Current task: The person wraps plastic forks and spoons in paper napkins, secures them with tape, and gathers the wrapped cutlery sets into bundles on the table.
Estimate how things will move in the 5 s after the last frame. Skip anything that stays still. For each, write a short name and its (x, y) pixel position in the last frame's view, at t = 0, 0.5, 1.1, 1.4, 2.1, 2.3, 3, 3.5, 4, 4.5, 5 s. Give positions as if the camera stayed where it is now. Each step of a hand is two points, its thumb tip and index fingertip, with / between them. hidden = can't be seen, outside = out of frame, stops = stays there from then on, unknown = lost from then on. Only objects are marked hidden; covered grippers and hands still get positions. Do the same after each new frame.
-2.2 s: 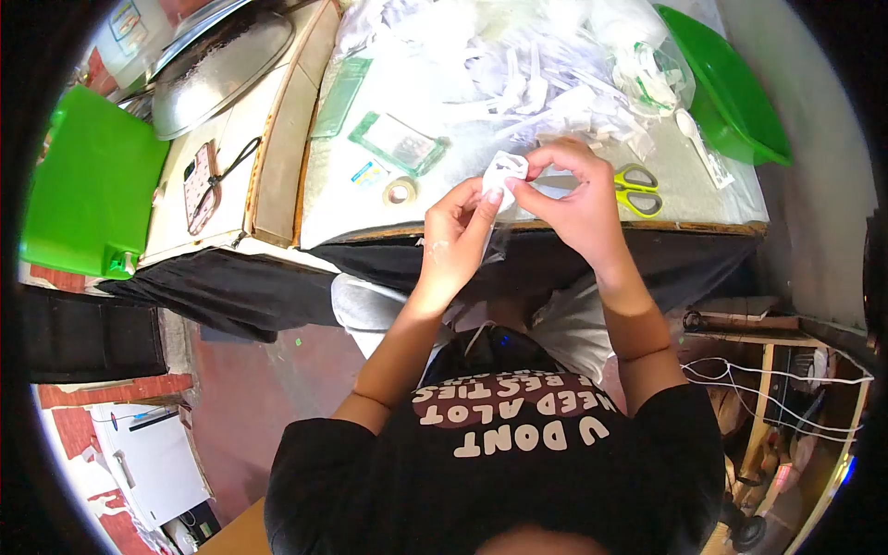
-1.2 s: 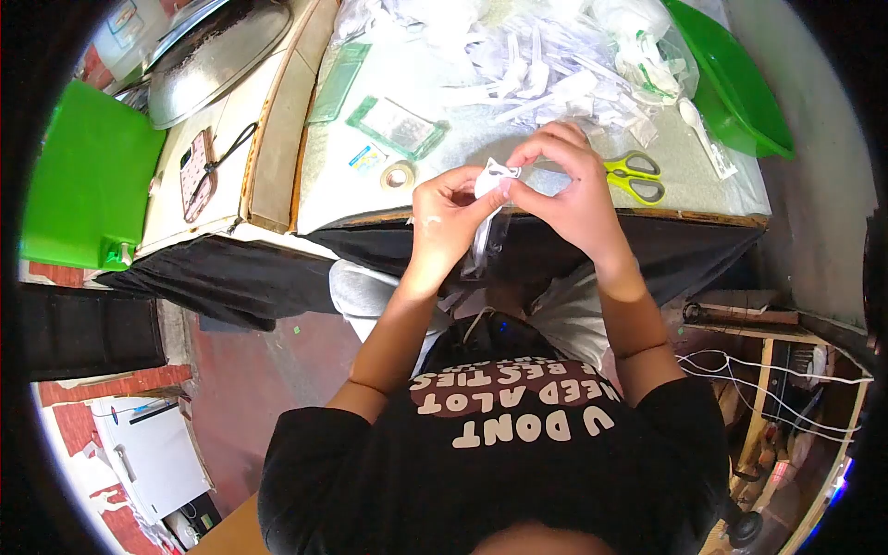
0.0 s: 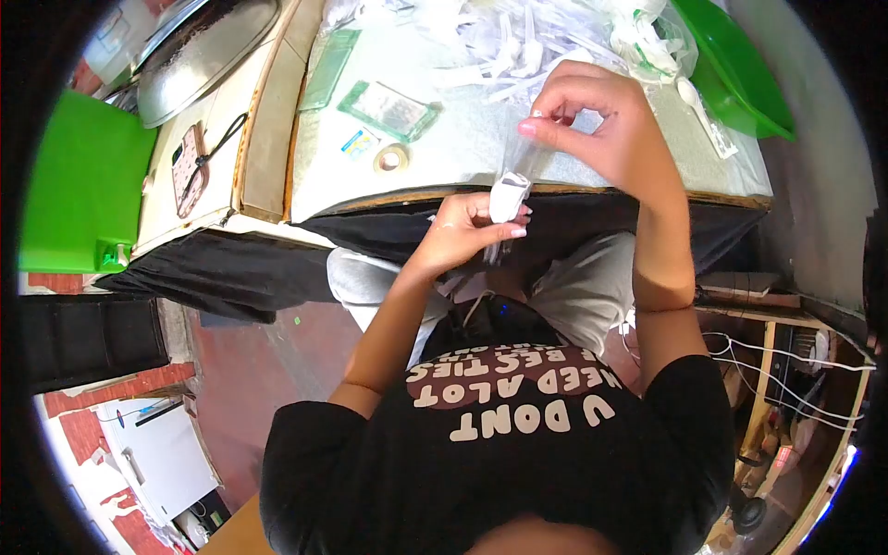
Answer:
napkin-wrapped cutlery set in clear sleeve: (508, 203) (504, 210) (521, 92) (478, 140) (482, 140) (482, 141) (480, 145) (484, 141) (489, 130) (486, 128) (470, 132)
left hand: (519, 233)/(525, 213) (510, 243)/(515, 227) (481, 133)/(485, 85) (477, 204)/(468, 143) (484, 181)/(480, 177) (473, 168)/(471, 173) (467, 168)/(461, 176) (471, 168)/(474, 160) (477, 177)/(488, 166) (475, 174)/(486, 164) (411, 177)/(425, 149)
right hand: (534, 127)/(542, 120) (541, 137)/(542, 116) (513, 134)/(505, 117) (500, 190)/(483, 177) (512, 177)/(514, 177) (506, 178)/(510, 178) (502, 175)/(508, 178) (505, 178)/(507, 159) (663, 127)/(672, 113) (707, 133)/(716, 122) (680, 143)/(681, 141)

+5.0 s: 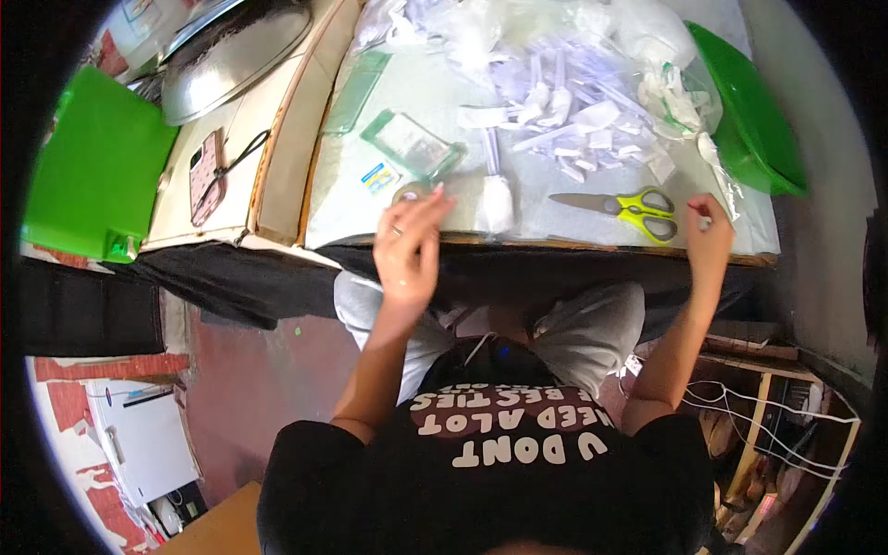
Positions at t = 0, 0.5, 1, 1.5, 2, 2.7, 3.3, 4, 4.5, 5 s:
roll of clear tape: (409, 196) (419, 217) (498, 267) (496, 267) (502, 267) (499, 273) (489, 263) (496, 284) (496, 286) (397, 227)
yellow-green handled scissors: (629, 208) (629, 208) (629, 208) (629, 208) (629, 208) (628, 217) (604, 279) (590, 286) (583, 283) (638, 226)
left hand: (429, 225)/(446, 199) (424, 246)/(413, 231) (491, 302)/(489, 281) (511, 288)/(488, 284) (521, 282)/(518, 227) (502, 302)/(507, 219) (496, 286)/(493, 222) (506, 306)/(510, 246) (506, 311)/(512, 242) (428, 235)/(397, 176)
right hand: (696, 206)/(696, 204) (660, 227)/(661, 213) (519, 261)/(498, 232) (523, 231)/(530, 227) (530, 223)/(545, 194) (653, 237)/(642, 208) (624, 314)/(608, 265) (610, 317)/(591, 272) (607, 306)/(584, 273) (668, 251)/(651, 217)

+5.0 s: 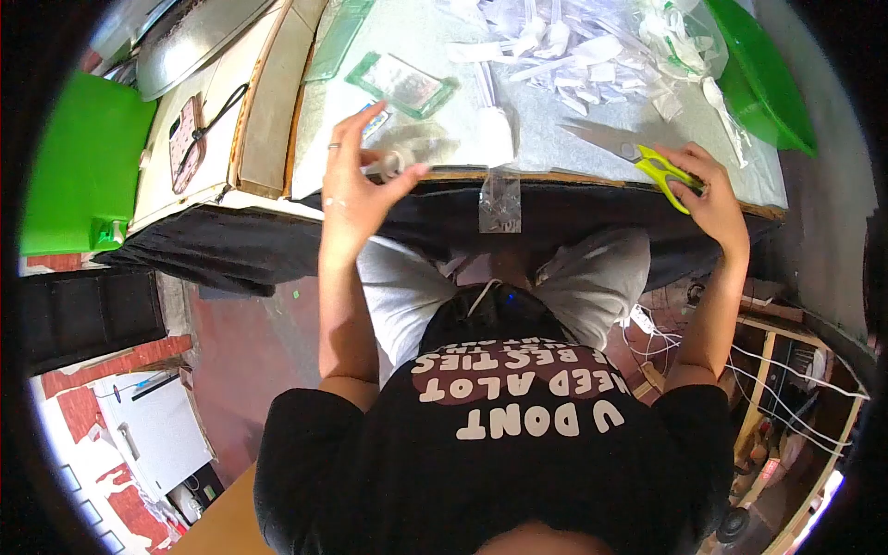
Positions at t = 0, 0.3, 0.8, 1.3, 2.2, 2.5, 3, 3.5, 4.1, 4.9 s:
napkin-wrapped cutlery set in clear sleeve: (493, 122) (493, 122) (493, 122) (493, 122) (503, 126) (501, 127) (496, 139) (494, 138) (484, 144) (503, 154)
roll of clear tape: (387, 164) (361, 149) stops
yellow-green handled scissors: (647, 161) (655, 143) (662, 143) stops
left hand: (421, 168)/(384, 108) (388, 153)/(368, 111) (468, 179)/(483, 134) (434, 193)/(449, 162) (492, 187)/(490, 180) (499, 191)/(494, 186) (491, 157)/(476, 141) (494, 160)/(472, 155) (483, 150)/(474, 156) (505, 182)/(485, 180)
right hand: (680, 189)/(660, 152) (679, 160)/(669, 133) (504, 133)/(506, 111) (567, 123)/(563, 114) (523, 183)/(562, 118) (519, 185)/(567, 115) (514, 172)/(553, 106) (504, 172)/(555, 100) (567, 129)/(579, 103) (527, 151)/(531, 140)

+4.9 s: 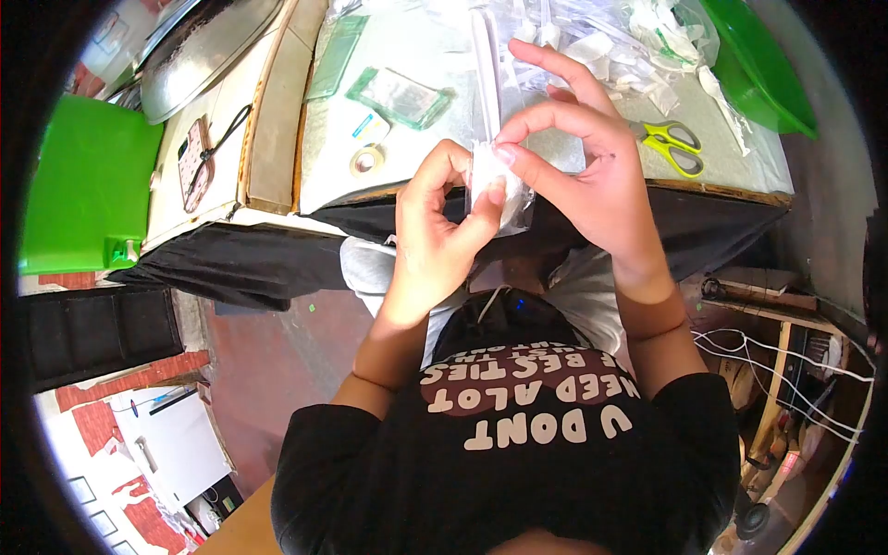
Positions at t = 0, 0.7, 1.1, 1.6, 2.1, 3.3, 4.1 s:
napkin-wrapped cutlery set in clear sleeve: (494, 160) (507, 169) (522, 183) (490, 215) (501, 238) (432, 126) (472, 82)
left hand: (497, 187)/(479, 186) (502, 201)/(488, 199) (508, 209)/(494, 209) (456, 204)/(491, 214) (502, 257)/(498, 225) (433, 130)/(439, 124) (485, 82)/(485, 75)
right hand: (515, 155)/(518, 144) (523, 147)/(569, 21) (536, 134)/(585, 39) (555, 206)/(532, 192) (553, 227)/(538, 217) (521, 44)/outside (503, 48)/(503, 22)

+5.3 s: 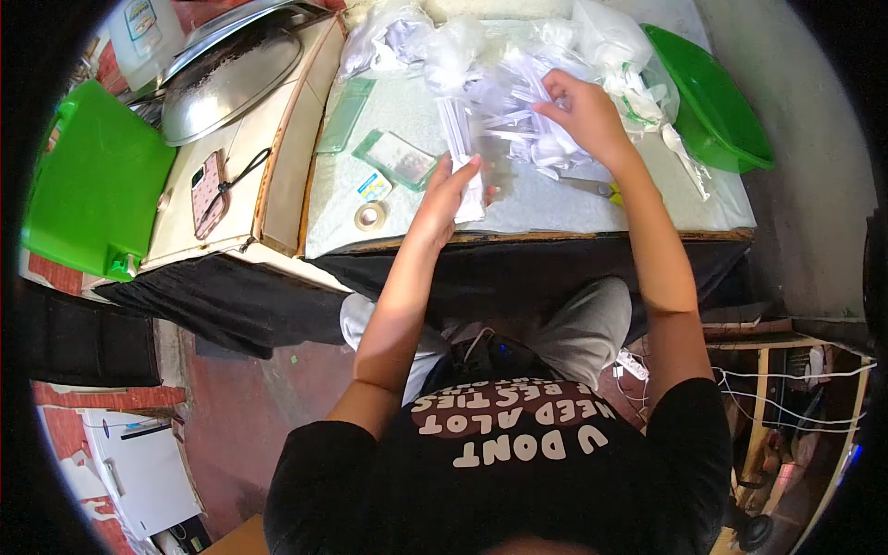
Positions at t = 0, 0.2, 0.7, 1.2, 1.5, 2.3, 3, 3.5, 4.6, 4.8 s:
bundle of wrapped cutlery sets: (463, 160) (470, 153) (462, 164) (449, 171) (456, 165) (461, 176) (459, 169) (447, 175) (405, 192) (415, 185)
left hand: (476, 159)/(472, 151) (472, 149)/(457, 124) (476, 167)/(466, 148) (463, 174)/(422, 139) (467, 175)/(416, 133) (465, 177)/(436, 143) (441, 164)/(465, 150) (439, 178)/(453, 154) (380, 187)/(401, 150) (386, 184)/(418, 149)
right hand: (540, 106)/(547, 95) (493, 135)/(491, 128) (488, 122)/(495, 119) (529, 147)/(509, 127) (521, 131)/(502, 122) (535, 139)/(524, 118) (483, 153)/(484, 142) (455, 147)/(477, 130) (486, 149)/(483, 140) (493, 170)/(485, 165)

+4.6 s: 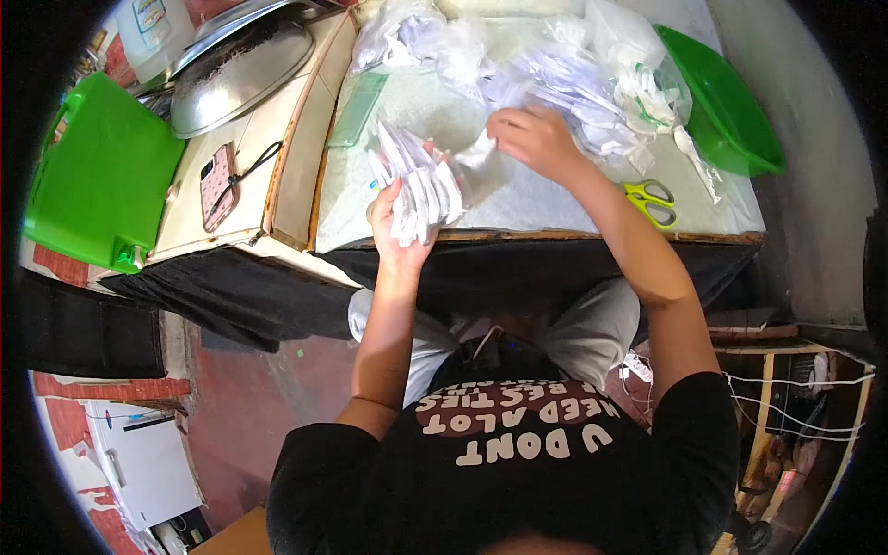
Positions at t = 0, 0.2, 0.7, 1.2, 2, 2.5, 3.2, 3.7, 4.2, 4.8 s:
bundle of wrapped cutlery sets: (419, 187) (428, 181) (458, 186) (446, 191) (457, 169) (466, 164) (410, 182) (391, 196) (376, 195) (410, 112)
clear plastic bag of cutlery: (469, 62) (469, 62) (469, 62) (469, 62) (469, 62) (469, 62) (469, 62) (464, 67) (451, 117) (477, 98)
pile of wrapped cutlery sets: (580, 101) (580, 101) (580, 101) (580, 101) (580, 101) (580, 101) (580, 101) (580, 101) (580, 101) (578, 130)
left hand: (393, 182)/(415, 145) (400, 179)/(432, 145) (428, 177)/(467, 153) (415, 188)/(453, 151) (423, 159)/(468, 134) (438, 165)/(459, 143) (393, 179)/(411, 157) (352, 205)/(392, 173) (337, 202)/(378, 171) (369, 100)/(403, 87)
right hand: (500, 146)/(498, 137) (507, 167)/(500, 162) (507, 135)/(500, 122) (570, 125)/(572, 99) (511, 107)/(505, 108) (490, 141)/(487, 125) (409, 166)/(440, 167) (444, 68)/(457, 36) (401, 110)/(416, 76) (535, 70)/(547, 57)

